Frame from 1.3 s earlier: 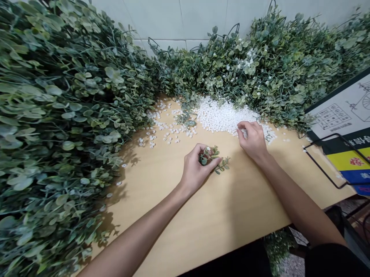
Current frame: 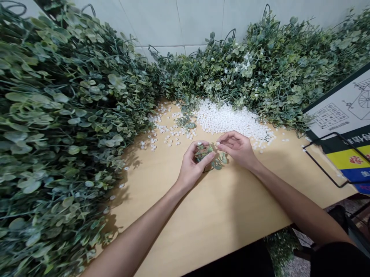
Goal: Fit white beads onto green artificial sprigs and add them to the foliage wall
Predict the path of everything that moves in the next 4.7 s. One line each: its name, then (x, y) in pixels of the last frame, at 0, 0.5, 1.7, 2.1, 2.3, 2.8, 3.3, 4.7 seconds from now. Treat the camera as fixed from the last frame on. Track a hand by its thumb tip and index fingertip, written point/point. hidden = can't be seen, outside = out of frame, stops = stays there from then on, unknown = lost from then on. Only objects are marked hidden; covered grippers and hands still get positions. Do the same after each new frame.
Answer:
green artificial sprig: (211, 156) (207, 158) (206, 158) (206, 159) (203, 159) (201, 161) (202, 162) (201, 153)
small white bead: (218, 144) (213, 145) (212, 145) (211, 145) (212, 147) (212, 149) (212, 150) hidden
left hand: (215, 153)/(208, 146) (209, 148)/(209, 156) (208, 147)/(209, 151) (209, 148)/(209, 151) (210, 149)/(209, 154) (212, 150)/(209, 156) (211, 150)/(210, 157) (205, 146)/(206, 150)
right hand: (217, 149)/(222, 141) (218, 146)/(221, 141) (217, 147)/(222, 144) (216, 148)/(222, 145) (215, 149)/(221, 146) (214, 153)/(221, 150) (213, 154)/(221, 151) (244, 128)/(239, 127)

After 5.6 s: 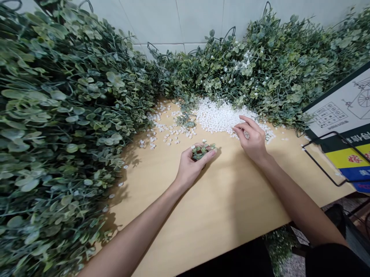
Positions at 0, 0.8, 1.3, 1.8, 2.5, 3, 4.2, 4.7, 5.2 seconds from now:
green artificial sprig: (202, 151) (203, 152) (202, 152) (201, 150) (198, 151) (199, 152) (200, 154) (226, 149) hidden
small white bead: hidden (223, 138) (219, 143) (217, 147) (216, 150) (215, 151) (213, 156) hidden hidden
left hand: (216, 152)/(211, 151) (217, 154)/(210, 151) (217, 153)/(210, 151) (213, 149)/(206, 147) (212, 148)/(209, 155) (212, 150)/(209, 160) (215, 152)/(211, 161) (207, 147)/(210, 140) (210, 152)/(203, 136)
right hand: (235, 128)/(234, 130) (226, 138)/(222, 139) (218, 145)/(216, 142) (216, 153)/(217, 146) (215, 158)/(217, 149) (215, 158)/(216, 150) (213, 159)/(213, 151) (258, 143)/(254, 132) (264, 155)/(251, 138)

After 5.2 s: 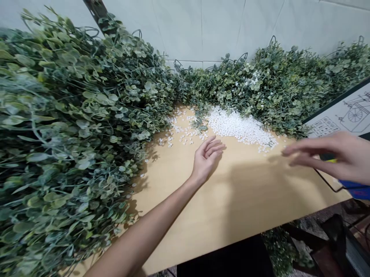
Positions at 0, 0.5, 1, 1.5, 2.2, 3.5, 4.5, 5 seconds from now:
green artificial sprig: (199, 124) (198, 121) (203, 110) (226, 147) (232, 155) (220, 153) (225, 159) (228, 158)
left hand: (222, 151)/(217, 138) (214, 152)/(212, 141) (214, 145)/(210, 138) (220, 146)/(216, 139) (224, 152)/(223, 150) (214, 144)/(210, 143) (220, 147)/(215, 143) (224, 154)/(226, 145)
right hand: (271, 153)/(261, 139) (205, 125)/(198, 127) (212, 110)/(213, 102) (236, 152)/(234, 138) (244, 142)/(242, 135) (233, 150)/(234, 139) (255, 133)/(253, 129) (257, 134)/(252, 130)

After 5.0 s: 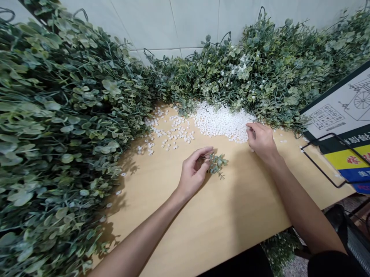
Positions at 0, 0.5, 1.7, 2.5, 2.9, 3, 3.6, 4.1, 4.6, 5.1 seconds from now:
green artificial sprig: (216, 164) (224, 171) (222, 164) (217, 164) (216, 167) (215, 169) (214, 171) stops
small white bead: hidden hidden hidden (219, 150) (218, 152) (216, 152) (213, 154) stops
left hand: (211, 160)/(213, 149) (215, 168)/(226, 162) (218, 161)/(210, 159) (214, 156)/(210, 151) (212, 154)/(212, 157) stops
right hand: (249, 130)/(244, 126) (248, 132)/(240, 127) (244, 131)/(239, 129) (219, 154)/(221, 144) (217, 159)/(220, 145) (216, 159)/(220, 145) (215, 160)/(222, 147) stops

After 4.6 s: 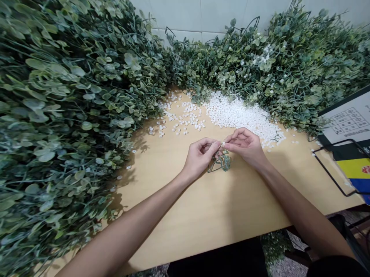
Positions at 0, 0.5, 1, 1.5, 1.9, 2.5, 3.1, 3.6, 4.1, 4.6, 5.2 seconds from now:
green artificial sprig: (220, 160) (220, 159) (221, 159) (221, 161) (222, 156) (226, 151) (221, 151) stops
small white bead: (223, 144) (224, 143) (224, 143) (224, 145) hidden hidden (214, 141) (223, 140) (220, 140) (221, 142) (218, 143)
left hand: (223, 143)/(222, 148) (223, 143)/(222, 148) (224, 143)/(222, 148) (225, 145)/(222, 150) (223, 143)/(221, 145) (230, 153)/(222, 138) (226, 149)/(219, 148) (228, 151)/(220, 142) (226, 147)/(220, 141) (224, 146)/(220, 144) (224, 144)/(219, 147)
right hand: (225, 150)/(235, 140) (226, 147)/(235, 139) (225, 149)/(234, 141) (225, 152)/(235, 146) (231, 144)/(237, 135) (230, 148)/(231, 138) (255, 120)/(257, 118) (254, 128)/(251, 122) (251, 129)/(248, 126) (250, 130)/(247, 126) (254, 126)/(248, 125)

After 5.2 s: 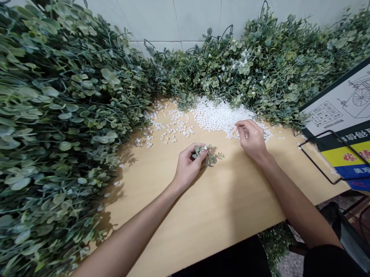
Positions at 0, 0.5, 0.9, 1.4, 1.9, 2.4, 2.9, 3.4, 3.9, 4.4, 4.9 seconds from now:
small white bead: hidden (214, 142) (214, 145) (213, 147) (214, 148) (214, 148) (213, 148) (211, 149) (210, 149) (209, 149) (204, 143)
left hand: (211, 148)/(208, 152) (210, 149)/(208, 152) (210, 148)/(208, 152) (211, 148)/(208, 152) (211, 149)/(208, 153) (211, 149)/(208, 153) (210, 148)/(207, 152) (210, 148)/(207, 152) (210, 148)/(207, 153) (208, 147)/(206, 153) (207, 146)/(203, 145)
right hand: (240, 127)/(234, 127) (217, 143)/(218, 138) (215, 147)/(218, 141) (216, 150)/(218, 141) (215, 152)/(218, 140) (215, 152)/(217, 141) (214, 151)/(218, 141) (212, 153)/(219, 142) (211, 153)/(218, 144) (209, 152)/(217, 144) (223, 134)/(227, 129)

